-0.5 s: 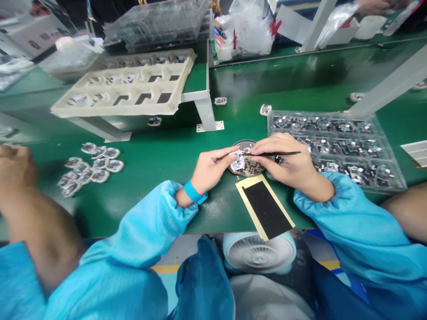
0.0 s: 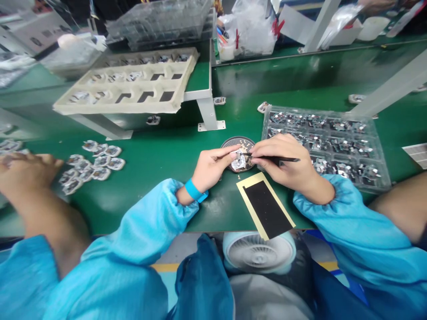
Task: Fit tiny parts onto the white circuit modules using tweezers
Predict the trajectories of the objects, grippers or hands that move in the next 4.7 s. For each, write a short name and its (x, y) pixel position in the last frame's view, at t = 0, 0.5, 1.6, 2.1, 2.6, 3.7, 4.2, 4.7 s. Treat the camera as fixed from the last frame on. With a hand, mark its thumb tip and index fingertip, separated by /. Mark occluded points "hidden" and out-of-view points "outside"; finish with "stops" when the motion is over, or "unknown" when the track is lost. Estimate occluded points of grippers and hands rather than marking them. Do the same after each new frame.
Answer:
black tweezers: (274, 158) (273, 156) (279, 149) (318, 117) (279, 149) (257, 141) stops
white circuit module: (240, 159) (239, 159) (238, 158) (229, 147) (231, 153) (236, 149) stops
left hand: (239, 154)/(242, 147) (239, 154)/(241, 146) (239, 153)/(240, 145) (236, 152)/(230, 136) (236, 146)/(231, 147) (241, 160)/(237, 137) stops
right hand: (255, 161)/(252, 158) (255, 160)/(253, 157) (258, 156)/(257, 153) (309, 112)/(292, 128) (275, 155)/(280, 150) (240, 155)/(244, 160) (241, 153)/(247, 160) (245, 149)/(249, 161)

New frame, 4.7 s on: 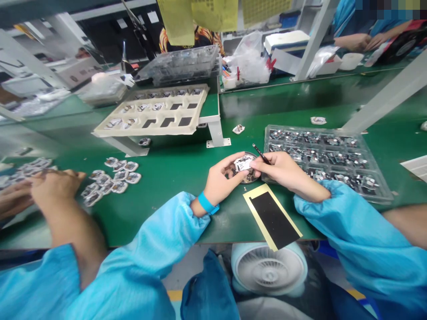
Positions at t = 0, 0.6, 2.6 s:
right hand: (250, 163)/(255, 173) (248, 164)/(253, 157) (243, 167)/(252, 164)

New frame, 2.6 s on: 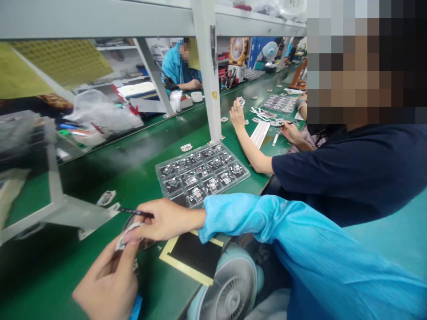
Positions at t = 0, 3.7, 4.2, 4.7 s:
black tweezers: (137, 212) (156, 207) (155, 208) (148, 211)
white circuit module: hidden (39, 239) (39, 239) (22, 258)
right hand: (114, 254)/(139, 229) (147, 213)/(148, 215) (144, 217)/(145, 217) (141, 218)/(143, 217)

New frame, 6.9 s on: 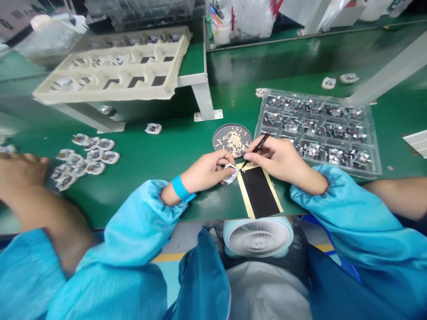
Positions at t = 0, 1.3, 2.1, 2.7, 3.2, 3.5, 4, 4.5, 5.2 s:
black tweezers: (255, 150) (268, 153) (277, 146) (269, 142) (285, 104) (275, 107) (278, 124) (264, 132) (267, 126)
white circuit module: (230, 173) (230, 165) (230, 157) (230, 156) (230, 142) (242, 137) (232, 139) (236, 133) (238, 129)
left hand: (238, 171)/(234, 167) (238, 162)/(231, 156) (237, 151)/(231, 149) (236, 150)/(230, 148) (237, 153)/(231, 135) (246, 135)/(235, 132) (240, 135)/(233, 134) (231, 127)/(235, 125) (245, 145)/(237, 122)
right hand: (244, 157)/(248, 154) (248, 162)/(251, 158) (254, 155)/(259, 149) (252, 152)/(257, 148) (277, 110)/(281, 112) (270, 115)/(272, 112) (250, 136)/(254, 134) (241, 143)/(244, 147) (245, 132)/(251, 144)

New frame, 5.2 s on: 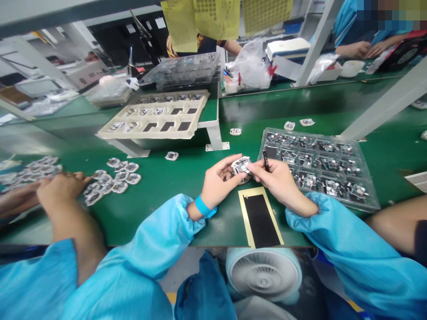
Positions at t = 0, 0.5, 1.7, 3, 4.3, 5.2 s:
black tweezers: (266, 161) (266, 161) (260, 170) (269, 161) (260, 176) (256, 178)
left hand: (248, 175)/(241, 156) (247, 175)/(244, 159) (243, 174)/(243, 171) (214, 136)/(210, 132) (242, 196)/(245, 192) (235, 196)/(244, 192)
right hand: (248, 165)/(253, 174) (247, 168)/(254, 158) (249, 173)/(248, 171) (256, 168)/(257, 165) (252, 182)/(254, 179) (245, 187)/(243, 186)

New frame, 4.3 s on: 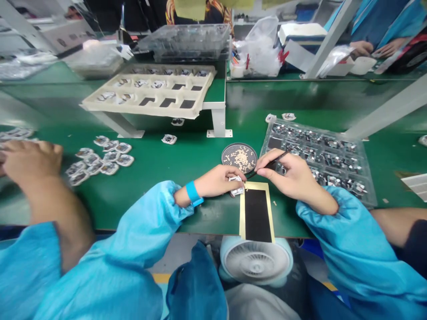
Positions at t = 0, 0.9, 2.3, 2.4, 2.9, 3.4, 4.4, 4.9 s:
black tweezers: (268, 165) (262, 167) (262, 168) (261, 171) (271, 163) (302, 154) (306, 140) (270, 152)
white circuit module: (236, 185) (237, 185) (236, 185) (236, 185) (235, 184) (237, 167) (248, 160) (249, 156)
small circuit board: hidden hidden hidden hidden hidden hidden (278, 147) (252, 157)
left hand: (244, 185)/(247, 182) (237, 185)/(246, 181) (239, 194)/(246, 184) (241, 194)/(246, 184) (240, 191)/(246, 182) (249, 167)/(240, 162) (251, 163)/(251, 152) (251, 169)/(250, 145)
right hand: (259, 171)/(262, 168) (250, 176)/(248, 175) (250, 176)/(251, 173) (248, 179)/(248, 175) (262, 163)/(258, 167) (293, 164)/(295, 165) (282, 146)/(282, 142) (257, 158)/(259, 167)

